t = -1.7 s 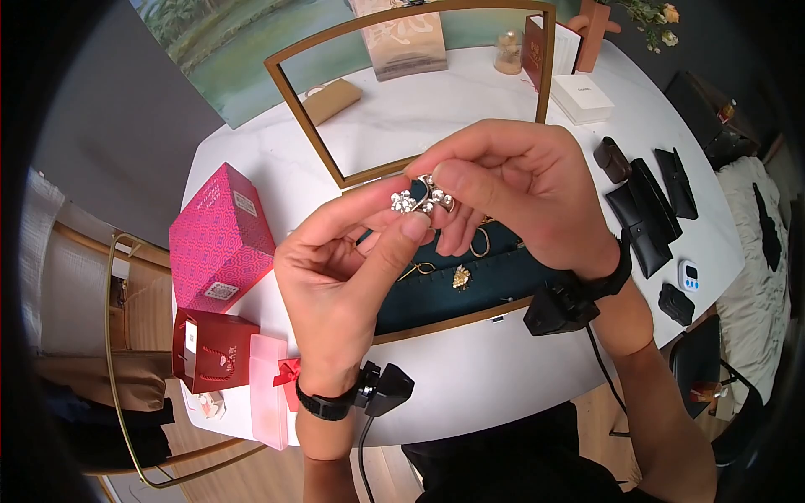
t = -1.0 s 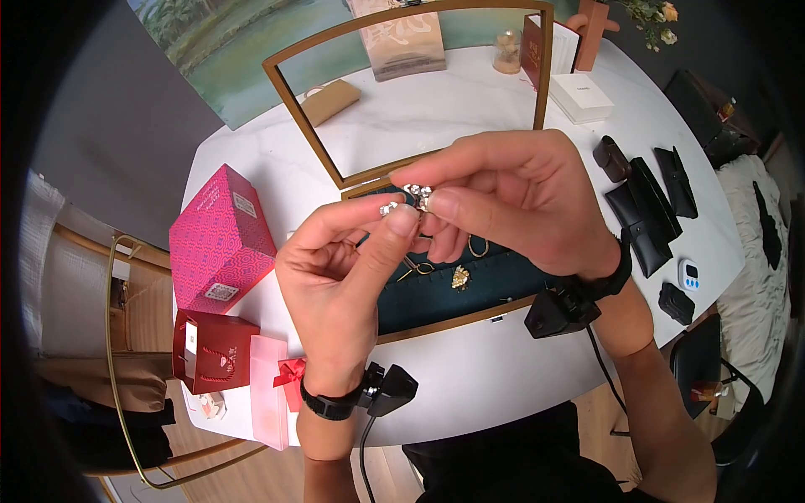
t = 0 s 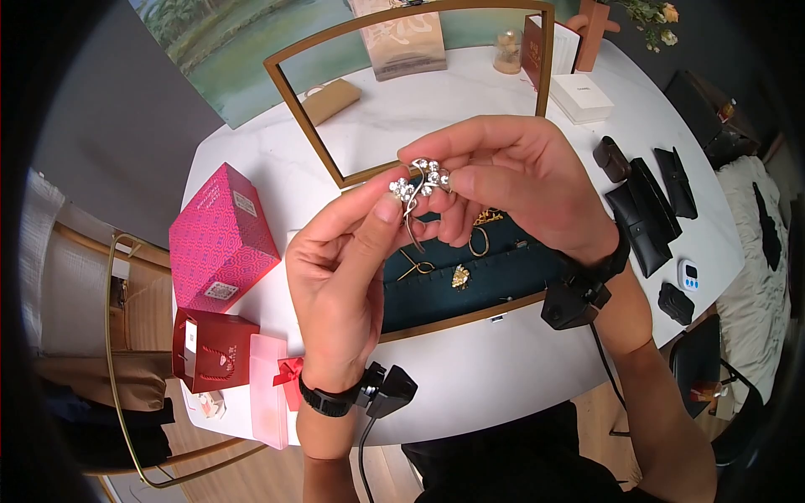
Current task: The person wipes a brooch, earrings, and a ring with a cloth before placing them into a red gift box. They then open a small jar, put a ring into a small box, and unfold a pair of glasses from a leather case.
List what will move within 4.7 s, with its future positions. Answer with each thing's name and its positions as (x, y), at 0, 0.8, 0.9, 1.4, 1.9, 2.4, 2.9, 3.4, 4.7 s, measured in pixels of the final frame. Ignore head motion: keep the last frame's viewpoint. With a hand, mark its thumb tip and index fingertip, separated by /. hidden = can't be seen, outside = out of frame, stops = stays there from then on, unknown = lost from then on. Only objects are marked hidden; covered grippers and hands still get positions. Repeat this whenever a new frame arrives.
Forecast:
silver flower brooch: (419, 187) (428, 166) (425, 170) (417, 169) (409, 160) (395, 177) (395, 178) (397, 176) (394, 192)
left hand: (382, 206)/(396, 167) (399, 203)/(397, 172) (402, 209)/(403, 179) (404, 212)/(404, 180) (398, 208)/(396, 171) (408, 204)/(397, 176) (401, 205)/(390, 152) (407, 207)/(390, 155) (415, 225)/(371, 166)
right hand: (460, 169)/(408, 156) (463, 149)/(419, 130) (460, 154)/(416, 135) (445, 167)/(411, 144) (426, 177)/(414, 172) (425, 188)/(418, 175) (431, 177)/(426, 172) (424, 175)/(425, 167) (420, 188)/(422, 178)

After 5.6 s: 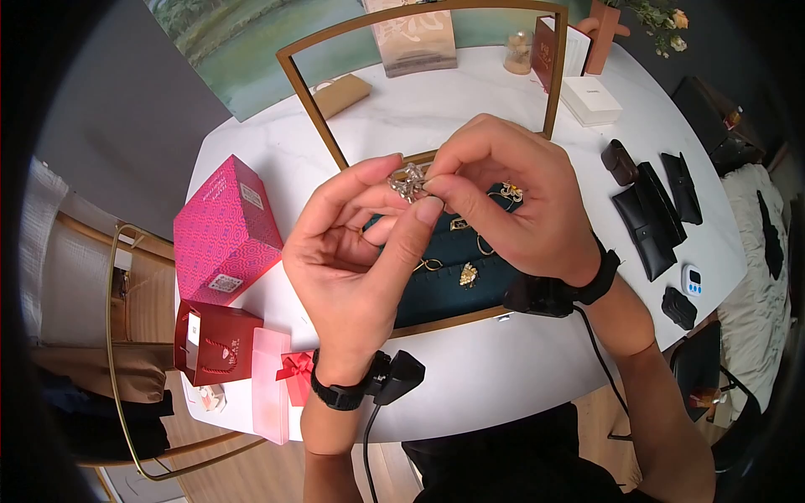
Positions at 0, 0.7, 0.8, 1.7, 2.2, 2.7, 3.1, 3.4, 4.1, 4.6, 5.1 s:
left hand: (428, 216)/(389, 156) (433, 218)/(403, 168) (431, 214)/(401, 164) (425, 209)/(400, 152) (429, 211)/(401, 152) (427, 208)/(386, 146) (426, 207)/(395, 154) (431, 211)/(402, 159) (433, 212)/(409, 157) (431, 209)/(381, 146) (428, 212)/(402, 162)
right hand: (442, 184)/(440, 175) (443, 186)/(442, 178) (445, 185)/(443, 178) (445, 195)/(442, 186) (442, 186)/(442, 178) (444, 185)/(444, 178) (447, 185)/(444, 177) (449, 185)/(447, 177) (450, 183)/(448, 176) (445, 177)/(429, 163) (450, 179)/(436, 174)

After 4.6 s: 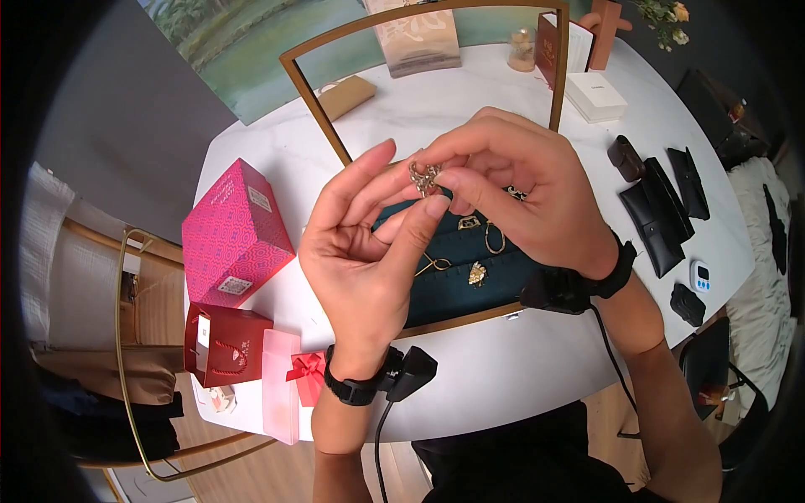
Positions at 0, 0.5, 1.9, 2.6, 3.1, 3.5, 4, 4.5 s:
silver flower brooch: (425, 177) (428, 188) (430, 171) (428, 177) (429, 192) (497, 155) (548, 169) hidden
left hand: (437, 209)/(386, 147) (435, 212)/(407, 163) (416, 197)/(395, 160) (431, 192)/(443, 179) (443, 200)/(441, 185) (443, 206)/(434, 179) (425, 213)/(415, 202) (431, 222)/(419, 206)
right hand: (451, 177)/(434, 163) (455, 179)/(441, 175) (456, 184)/(438, 151) (448, 183)/(439, 169) (457, 204)/(443, 181) (506, 183)/(497, 146) (549, 180)/(549, 165) (545, 178)/(543, 167)

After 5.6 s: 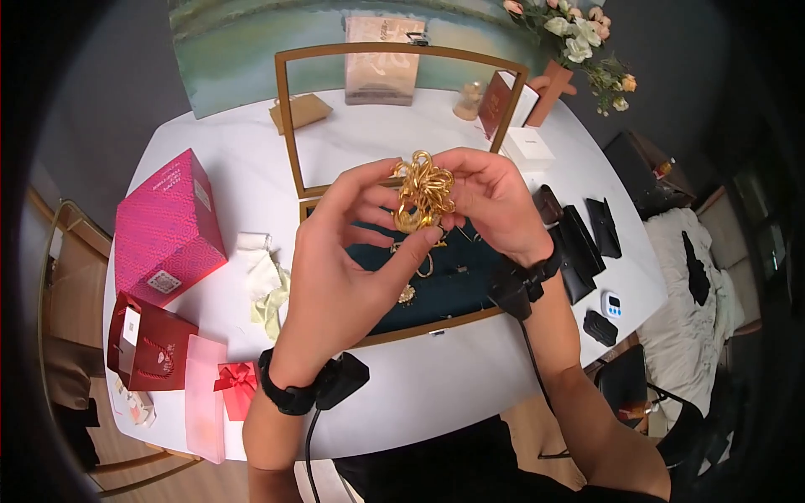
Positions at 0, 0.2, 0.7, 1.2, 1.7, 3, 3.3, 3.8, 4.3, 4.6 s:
large ornate gold brooch: (424, 190) (412, 178) (398, 182) (401, 202) (393, 199) (401, 220) (414, 194) (408, 201) (404, 201) (399, 199)
left hand: (432, 235)/(402, 166) (413, 229)/(378, 152) (402, 201)/(405, 186) (386, 192)/(411, 190) (405, 211)/(401, 180) (369, 179)/(420, 198) (394, 189)/(412, 193) (404, 216)/(395, 182) (401, 212)/(393, 184) (389, 204)/(383, 176)
right hand: (441, 187)/(419, 171) (425, 175)/(401, 160) (419, 184)/(422, 160) (428, 178)/(420, 172) (422, 192)/(415, 175) (415, 204)/(405, 176) (421, 191)/(417, 172) (426, 190)/(415, 175) (421, 187)/(406, 178) (422, 180)/(400, 164)

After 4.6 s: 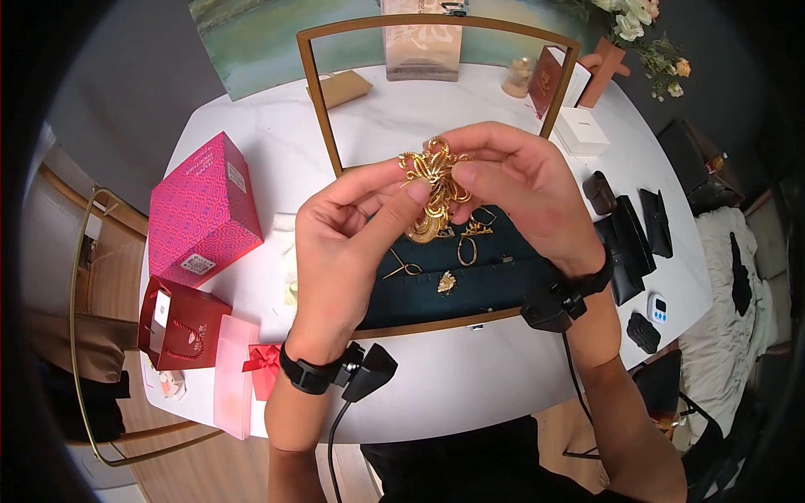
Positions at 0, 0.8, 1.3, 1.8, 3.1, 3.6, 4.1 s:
large ornate gold brooch: (434, 186) (433, 184) (424, 188) (434, 182) (428, 174) (454, 156) (463, 157)
left hand: (418, 196)/(414, 162) (403, 197)/(415, 162) (418, 190)/(414, 159) (417, 194)/(416, 158) (397, 175)/(409, 145) (421, 193)/(424, 170) (429, 197)/(428, 170)
right hand: (457, 168)/(433, 149) (461, 167)/(446, 134) (448, 179)/(431, 149) (454, 171)/(449, 147) (458, 161)/(460, 145) (483, 136)/(478, 125) (487, 132)/(481, 121)

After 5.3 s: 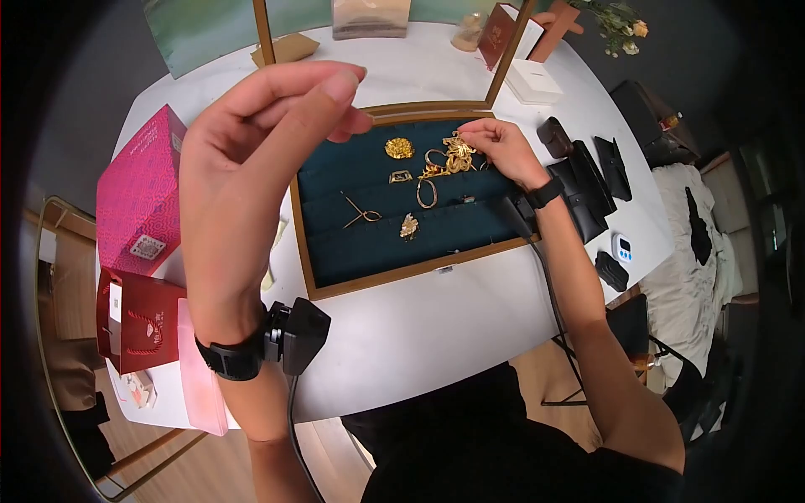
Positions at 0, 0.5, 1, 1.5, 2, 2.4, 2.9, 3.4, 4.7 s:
small gold brooch with pink gem: (400, 176) (400, 176) (400, 176) (400, 176) (436, 161) (441, 229) (433, 263) (431, 271) (429, 275)
left hand: (326, 83)/(350, 72) (335, 82)/(359, 81) (371, 102)/(377, 100) (396, 121)/(392, 115) (417, 152)/(416, 134) (409, 268)/(401, 217) (419, 282)/(421, 249) (420, 288)/(415, 259) (414, 292)/(421, 282)
right hand: (463, 137)/(459, 134) (471, 134)/(469, 129) (457, 149)/(454, 144) (413, 183)/(411, 172) (442, 175)/(443, 157) (453, 242)/(456, 229) (447, 273)/(449, 259) (435, 280)/(434, 245) (436, 287)/(433, 254)

